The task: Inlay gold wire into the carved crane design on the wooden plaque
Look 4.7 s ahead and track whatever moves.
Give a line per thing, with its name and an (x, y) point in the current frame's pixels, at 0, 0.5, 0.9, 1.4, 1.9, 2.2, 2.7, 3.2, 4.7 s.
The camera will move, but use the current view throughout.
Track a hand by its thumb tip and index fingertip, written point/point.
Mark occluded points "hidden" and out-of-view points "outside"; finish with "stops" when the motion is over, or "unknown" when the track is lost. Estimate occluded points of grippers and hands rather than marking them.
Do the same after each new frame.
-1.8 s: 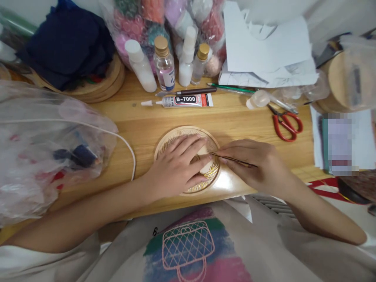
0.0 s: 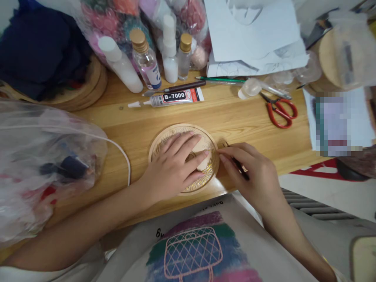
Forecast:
round wooden plaque with crane design: (184, 157) (184, 158) (184, 158) (184, 158) (184, 158) (184, 158) (184, 158) (185, 158) (212, 174)
black tweezers: (237, 162) (228, 163) (228, 163) (228, 162) (228, 162) (228, 162) (228, 162) (227, 162) (234, 150)
left hand: (202, 171)/(207, 154) (202, 171)/(204, 154) (200, 169)/(201, 152) (200, 169)/(202, 156) (201, 171)/(203, 155) (201, 171)/(202, 155) (201, 171)/(202, 155) (199, 166)/(199, 146) (212, 177)/(208, 156)
right hand: (224, 157)/(215, 154) (224, 160)/(212, 154) (225, 161)/(215, 156) (223, 159)/(214, 155) (223, 159)/(214, 155) (223, 160)/(214, 155) (223, 159)/(214, 155) (223, 160)/(214, 156) (231, 145)/(219, 148)

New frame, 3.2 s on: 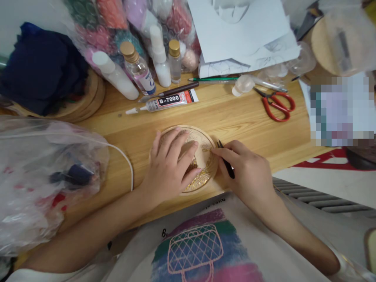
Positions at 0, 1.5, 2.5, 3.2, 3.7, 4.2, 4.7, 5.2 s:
round wooden plaque with crane design: (184, 159) (212, 172) stops
black tweezers: (226, 160) (233, 147) (232, 149) (233, 149) (233, 149) (241, 147) (243, 152) (238, 152)
left hand: (198, 166)/(197, 146) (212, 175)/(206, 155) (213, 172)/(210, 152) (213, 173)/(211, 154) stops
right hand: (221, 158)/(212, 154) (228, 143)/(218, 147) (230, 143)/(221, 147) (231, 144)/(223, 148) (231, 144)/(221, 146) (230, 147)/(221, 145) (230, 154)/(221, 156) (225, 154)/(217, 155)

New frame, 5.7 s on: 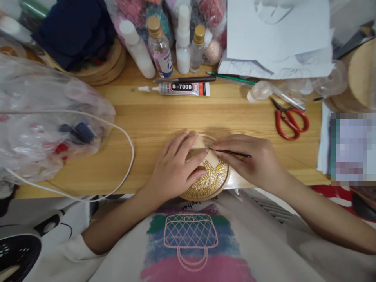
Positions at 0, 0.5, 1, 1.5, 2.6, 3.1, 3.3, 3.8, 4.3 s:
black tweezers: (231, 153) (229, 151) (228, 152) (227, 150) (228, 153) (227, 153) (227, 151) (232, 151) (228, 163)
left hand: (204, 168)/(206, 152) (201, 164)/(205, 153) stops
right hand: (218, 151)/(210, 152) (217, 150)/(210, 152) (214, 150)/(209, 152) (213, 149)/(209, 151) (214, 151)/(208, 153) (215, 151)/(208, 153) (214, 150)/(209, 152) (216, 150)/(212, 148) (223, 155)/(218, 151)

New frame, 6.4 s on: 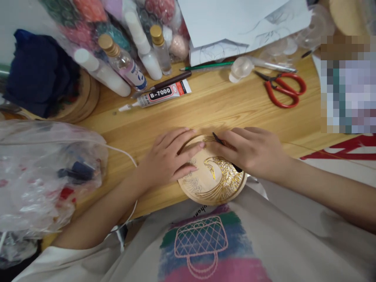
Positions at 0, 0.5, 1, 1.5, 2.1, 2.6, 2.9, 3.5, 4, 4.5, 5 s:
black tweezers: (227, 152) (227, 153) (226, 152) (226, 153) (236, 155) (228, 152) (227, 153) (224, 152) (225, 156) stops
left hand: (197, 169)/(202, 145) (199, 179)/(206, 152) (202, 181)/(204, 152) (203, 182)/(203, 153) (203, 182)/(204, 154) (202, 181)/(205, 153) (203, 180)/(206, 153) stops
right hand: (219, 146)/(213, 148) (219, 146)/(216, 149) (219, 147)/(214, 149) (219, 146)/(216, 147) (216, 156)/(210, 156) (211, 153)/(204, 153) (210, 154)/(205, 154) (207, 151)/(204, 155) (208, 153)/(203, 149) (210, 155)/(207, 152) (209, 151)/(204, 151)

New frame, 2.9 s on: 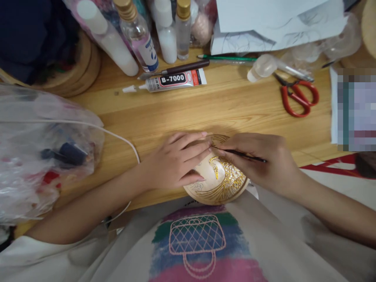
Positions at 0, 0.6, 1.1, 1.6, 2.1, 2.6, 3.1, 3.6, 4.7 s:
black tweezers: (239, 154) (237, 153) (237, 157) (240, 160) (238, 157) (235, 160) (236, 164) (233, 164) (231, 166)
right hand: (220, 153)/(215, 152) (217, 150)/(214, 153) (218, 151)/(213, 147) (220, 154)/(217, 150) (219, 150)/(214, 149) (218, 154)/(214, 151) (227, 153)/(223, 150) (233, 152)/(221, 154) (232, 155)/(220, 156)

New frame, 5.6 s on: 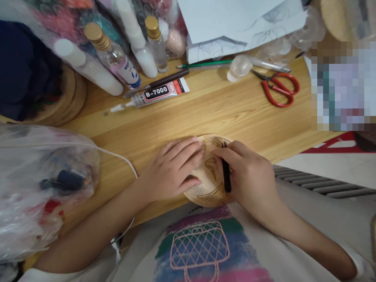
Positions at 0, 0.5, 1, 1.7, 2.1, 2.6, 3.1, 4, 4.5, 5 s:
left hand: (204, 180)/(203, 152) (205, 181)/(204, 152) (204, 181)/(202, 157) (204, 181)/(203, 153) (204, 180)/(202, 154) (203, 181)/(203, 153) (202, 180)/(204, 153) (204, 182)/(203, 153) (195, 167)/(196, 154) unknown

